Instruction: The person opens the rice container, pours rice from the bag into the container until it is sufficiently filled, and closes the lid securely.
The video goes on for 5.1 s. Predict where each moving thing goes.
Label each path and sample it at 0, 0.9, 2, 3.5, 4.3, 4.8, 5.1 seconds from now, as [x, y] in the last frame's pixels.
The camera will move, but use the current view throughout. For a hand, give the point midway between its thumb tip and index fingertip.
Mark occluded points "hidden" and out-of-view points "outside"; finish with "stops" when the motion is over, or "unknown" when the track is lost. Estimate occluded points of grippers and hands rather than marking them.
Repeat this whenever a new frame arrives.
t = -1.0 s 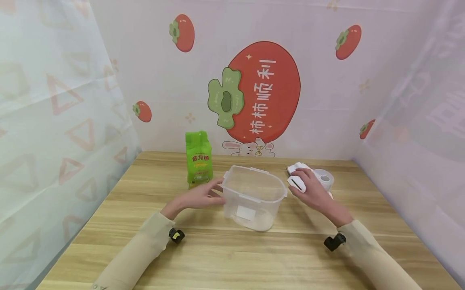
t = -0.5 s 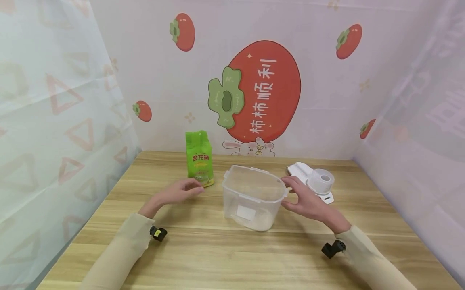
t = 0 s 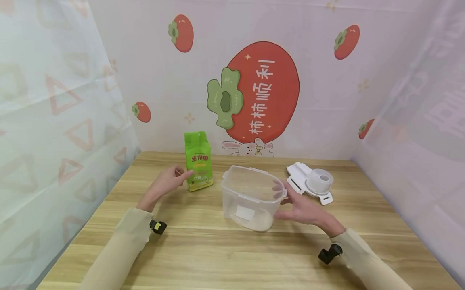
green rice bag: [198, 162] [199, 162] [198, 161] [202, 167] [208, 167] [212, 161] [218, 160]
left hand: [188, 175] [202, 167] [202, 170] [203, 181] [205, 182] [206, 175] [211, 170]

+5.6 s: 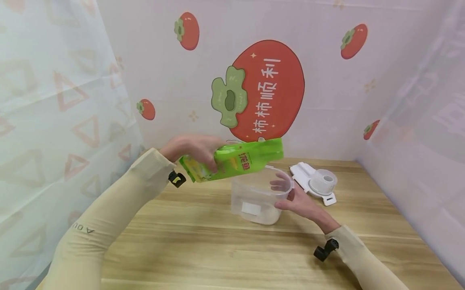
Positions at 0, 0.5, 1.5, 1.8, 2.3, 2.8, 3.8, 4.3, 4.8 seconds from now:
green rice bag: [232, 160] [237, 161] [243, 164] [243, 163] [247, 162] stops
left hand: [225, 166] [231, 165] [233, 166] [234, 167] [233, 165] [235, 164] [235, 161] stops

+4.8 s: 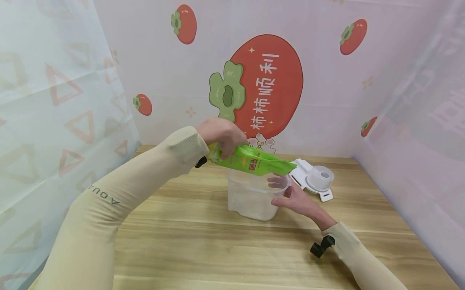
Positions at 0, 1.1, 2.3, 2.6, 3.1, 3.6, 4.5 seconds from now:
left hand: [230, 156] [227, 156] [244, 163] [247, 163] [252, 157] [247, 155] [248, 151]

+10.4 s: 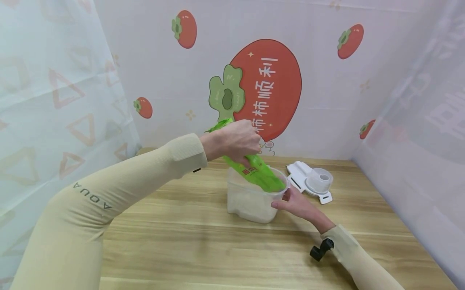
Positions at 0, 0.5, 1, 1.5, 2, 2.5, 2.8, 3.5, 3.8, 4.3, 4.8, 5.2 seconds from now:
green rice bag: [248, 159] [249, 155] [251, 153] [249, 149] [244, 149] [231, 140] [221, 144] [209, 161] [207, 167] [202, 181] stops
left hand: [248, 159] [254, 151] [259, 150] [255, 147] [237, 146] [224, 138] [215, 143] [204, 153] [200, 156] [197, 168] [195, 174] [214, 168]

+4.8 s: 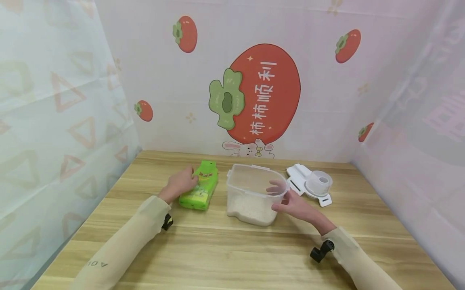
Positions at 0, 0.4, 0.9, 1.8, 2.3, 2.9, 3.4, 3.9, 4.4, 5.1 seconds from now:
white container lid with cup: [310, 183] [310, 183] [310, 183] [310, 183] [309, 183] [309, 183] [309, 182] [308, 180] [304, 173] [305, 160]
left hand: [195, 176] [214, 170] [230, 177] [240, 184] [240, 183] [243, 185] [243, 185] [243, 187] stops
right hand: [271, 195] [273, 196] [276, 196] [306, 173] [311, 174] [310, 175] [313, 174] [316, 170] [316, 162] [317, 147]

